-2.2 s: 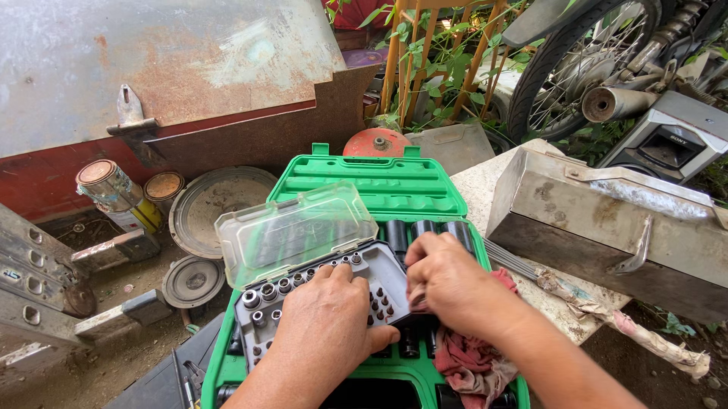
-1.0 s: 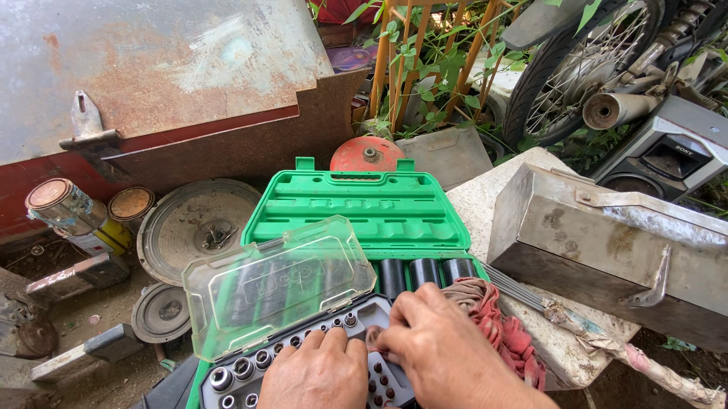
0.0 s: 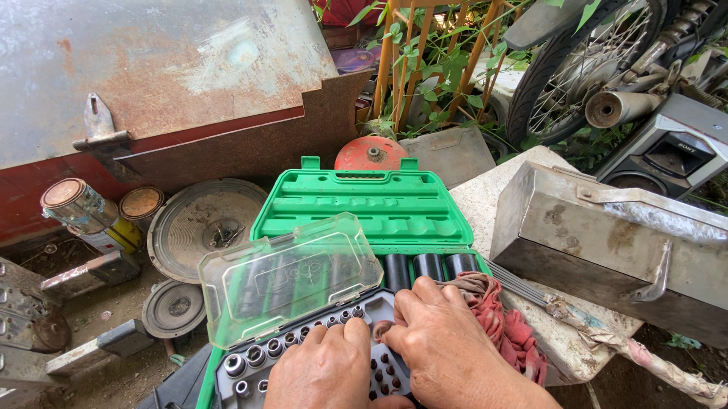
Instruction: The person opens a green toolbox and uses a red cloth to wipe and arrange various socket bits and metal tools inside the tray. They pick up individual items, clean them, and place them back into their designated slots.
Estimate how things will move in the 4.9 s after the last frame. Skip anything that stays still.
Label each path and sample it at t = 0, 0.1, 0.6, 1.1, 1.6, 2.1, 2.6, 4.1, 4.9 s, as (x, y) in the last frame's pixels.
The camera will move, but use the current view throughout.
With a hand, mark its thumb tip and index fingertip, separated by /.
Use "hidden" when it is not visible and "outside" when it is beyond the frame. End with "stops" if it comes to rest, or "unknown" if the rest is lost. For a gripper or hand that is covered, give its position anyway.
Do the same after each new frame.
red cloth: (503, 325) (504, 325) (504, 324) (500, 325) (520, 328) (506, 334) (491, 325) (451, 349) (449, 379)
small socket and bit case with clear lid: (305, 316) (305, 315) (305, 313) (304, 314) (312, 309) (302, 310) (314, 308) (293, 347) (293, 347)
left hand: outside/(355, 340) outside/(354, 342) outside/(353, 344) outside/(355, 343) outside/(347, 343) outside/(353, 340) outside/(360, 353) (415, 316)/(408, 301) (376, 319)/(379, 320)
right hand: (406, 354)/(390, 343) (410, 356)/(393, 341) (393, 323)/(371, 312) (420, 362)/(391, 348) (422, 311)/(407, 313) (407, 374)/(401, 341) (445, 359)/(449, 369) (469, 281)/(449, 271) (445, 358)/(445, 337)

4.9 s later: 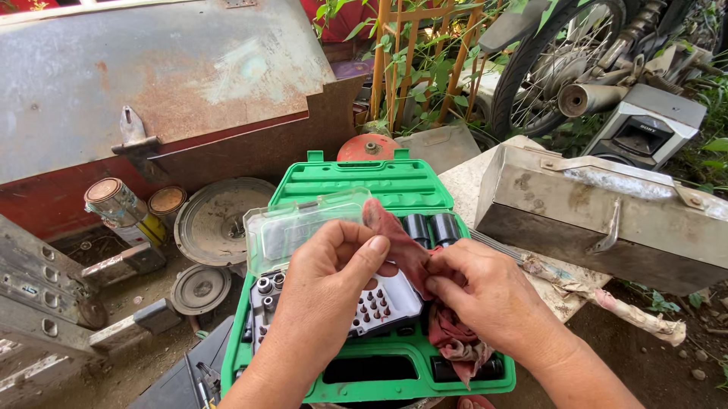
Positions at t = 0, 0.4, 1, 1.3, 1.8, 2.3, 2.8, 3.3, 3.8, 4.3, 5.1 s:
red cloth: (438, 301) (481, 276) (448, 316) (445, 319) (467, 294) (433, 319) (435, 323) (439, 322) (434, 323) (435, 329) (461, 280)
small rusty screwdriver bit: hidden hidden hidden hidden (392, 272) (404, 266) (403, 265) (404, 266) (403, 264) (407, 275) (360, 264)
left hand: (379, 242)/(382, 249) (381, 286)/(373, 276) (375, 318)/(379, 310) (374, 300)/(379, 288) (385, 274)/(387, 280) (399, 270)/(400, 271) (394, 260)/(401, 260) (381, 254)/(390, 253) (392, 261)/(404, 264) (403, 275)/(413, 278) (354, 265)/(368, 261)
right hand: (434, 284)/(435, 271) (573, 204)/(566, 197) (435, 256)/(430, 259) (426, 266)/(424, 269) (403, 277)/(404, 276) (416, 264)/(412, 265) (417, 277)/(408, 271) (423, 266)/(418, 260) (409, 273)/(403, 256) (419, 267)/(412, 259) (390, 313)/(394, 305)

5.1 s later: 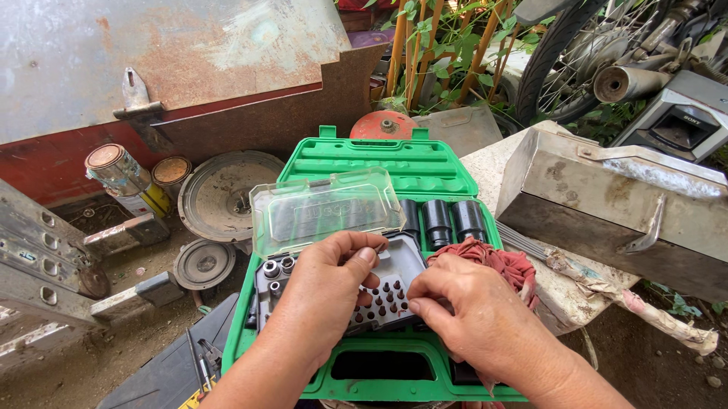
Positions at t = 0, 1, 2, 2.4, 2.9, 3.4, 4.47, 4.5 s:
red cloth: (491, 273) (467, 321) (489, 276) (491, 277) (491, 276) (490, 283) stops
right hand: (412, 304)/(415, 294) (437, 306)/(446, 299) (412, 322)/(410, 305) (420, 313)/(414, 307) (415, 304)/(413, 299) (410, 294)/(409, 274) (411, 310)/(398, 282) (411, 309)/(397, 281)

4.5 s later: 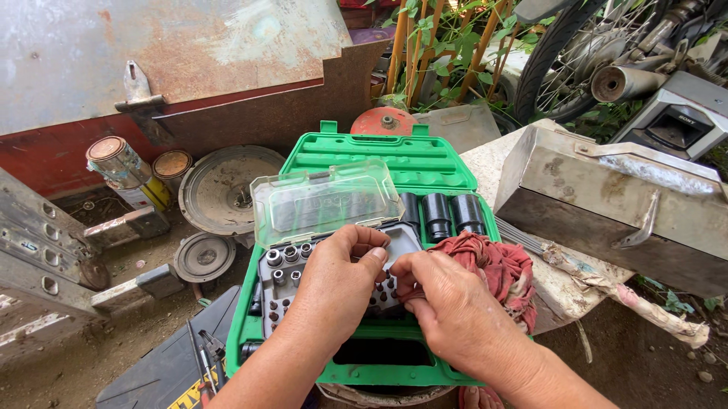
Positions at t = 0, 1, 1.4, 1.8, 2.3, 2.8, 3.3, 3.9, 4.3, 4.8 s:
red cloth: (491, 275) (488, 266) (485, 273) (476, 267) (478, 270) (468, 306) (470, 310) (463, 313) stops
small rusty screwdriver bit: (386, 249) (381, 248) (383, 247) (383, 248) (371, 224) hidden hidden hidden (416, 260) (416, 260)
left hand: (384, 251)/(386, 246) (385, 254)/(383, 244) (383, 254)/(384, 247) (385, 254)/(385, 246) (368, 228)/(363, 222) (409, 263)/(409, 258) (398, 276)/(403, 266) (389, 275)/(401, 258) (405, 283)/(400, 269) (397, 274)/(400, 264)
right hand: (411, 298)/(398, 271) (414, 298)/(412, 284) (411, 319)/(393, 304) (433, 311)/(418, 295) (445, 293)/(430, 288) (476, 263)/(462, 252) (464, 265)/(453, 254) (461, 266)/(451, 257) (460, 266)/(448, 258) (457, 271)/(447, 260)

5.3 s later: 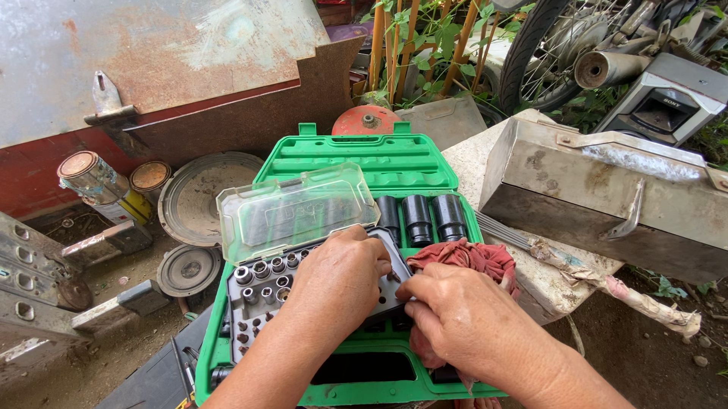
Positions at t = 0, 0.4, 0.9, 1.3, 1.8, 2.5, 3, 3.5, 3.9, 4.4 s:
left hand: (384, 266)/(383, 264) (361, 286)/(364, 282) (363, 283)/(369, 276) (379, 279)/(386, 274) (372, 295)/(358, 290) (384, 294)/(379, 289) (387, 289)/(381, 285) (375, 296)/(365, 296) (342, 313)/(360, 311) (381, 282)/(392, 279)
right hand: (412, 307)/(404, 294) (410, 315)/(413, 304) (408, 319)/(414, 305) stops

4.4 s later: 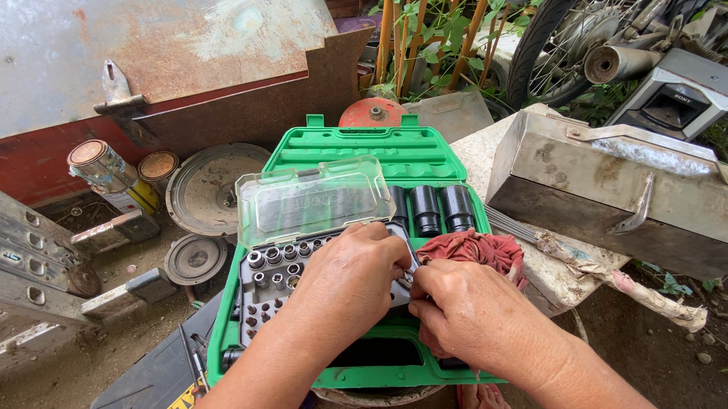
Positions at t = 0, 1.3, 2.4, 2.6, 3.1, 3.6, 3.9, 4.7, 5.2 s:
left hand: (391, 271)/(401, 269) (386, 274)/(396, 263) (360, 274)/(383, 265) (345, 284)/(348, 274) (370, 269)/(375, 263) (336, 277)/(359, 268) (324, 287)/(343, 280) (388, 264)/(398, 255) (333, 300)/(350, 291)

